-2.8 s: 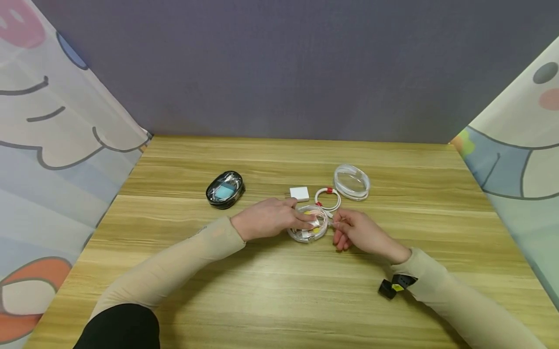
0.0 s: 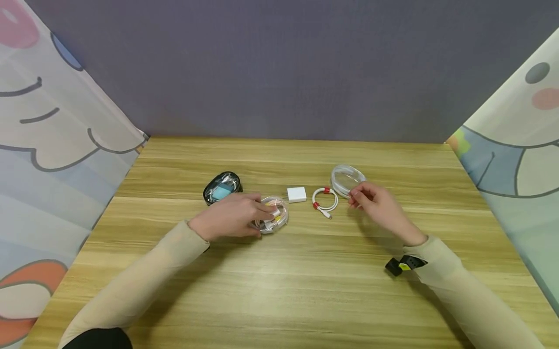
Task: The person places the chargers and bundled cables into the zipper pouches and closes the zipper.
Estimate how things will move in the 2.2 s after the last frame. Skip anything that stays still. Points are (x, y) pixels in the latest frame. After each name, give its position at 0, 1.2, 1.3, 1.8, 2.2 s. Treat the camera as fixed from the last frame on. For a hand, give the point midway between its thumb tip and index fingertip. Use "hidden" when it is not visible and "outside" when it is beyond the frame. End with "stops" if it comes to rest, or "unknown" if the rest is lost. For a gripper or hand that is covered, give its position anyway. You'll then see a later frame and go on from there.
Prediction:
pinkish clear zipper pouch: (270, 215) (253, 197) (252, 197) (248, 197) (248, 197)
left hand: (264, 233) (249, 210) (253, 208) (282, 195) (299, 194)
right hand: (354, 198) (353, 188) (353, 189) (354, 186) (356, 184)

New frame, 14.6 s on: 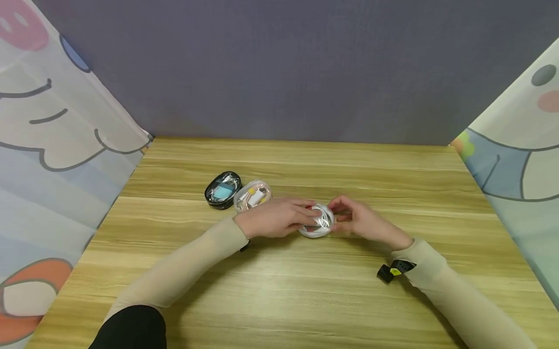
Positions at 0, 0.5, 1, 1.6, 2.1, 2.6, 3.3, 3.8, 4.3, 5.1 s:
left hand: (310, 228) (307, 235) (305, 235) (306, 239) (304, 239) (305, 238) (309, 232) (311, 233) (311, 233) (310, 227)
right hand: (330, 220) (326, 217) (326, 217) (329, 219) (334, 224) (340, 236) (333, 213) (339, 220) (340, 238) (328, 209)

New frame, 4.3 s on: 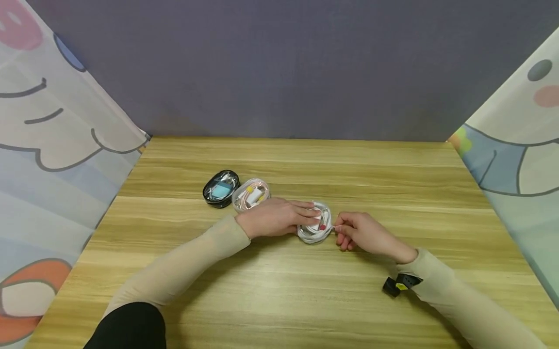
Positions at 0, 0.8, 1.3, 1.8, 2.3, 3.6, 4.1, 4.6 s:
right hand: (338, 235) (327, 207) (329, 209) (334, 213) stops

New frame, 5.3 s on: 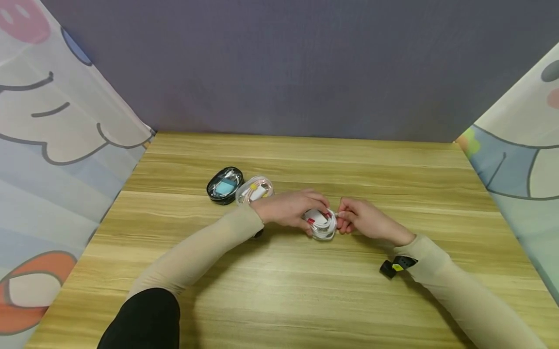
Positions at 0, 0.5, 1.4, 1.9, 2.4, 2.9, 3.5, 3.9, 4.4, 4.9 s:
white-rimmed clear zipper pouch: (320, 223) (319, 221) (319, 220) (318, 215) (319, 215) (320, 215) (321, 215) (324, 212) stops
left hand: (321, 229) (319, 225) (320, 226) (315, 220) (309, 218) (313, 226) (317, 221) (320, 224) stops
right hand: (342, 219) (338, 216) (337, 218) (343, 226) (343, 211) (344, 209) (349, 213) (347, 206) (352, 216) (348, 222)

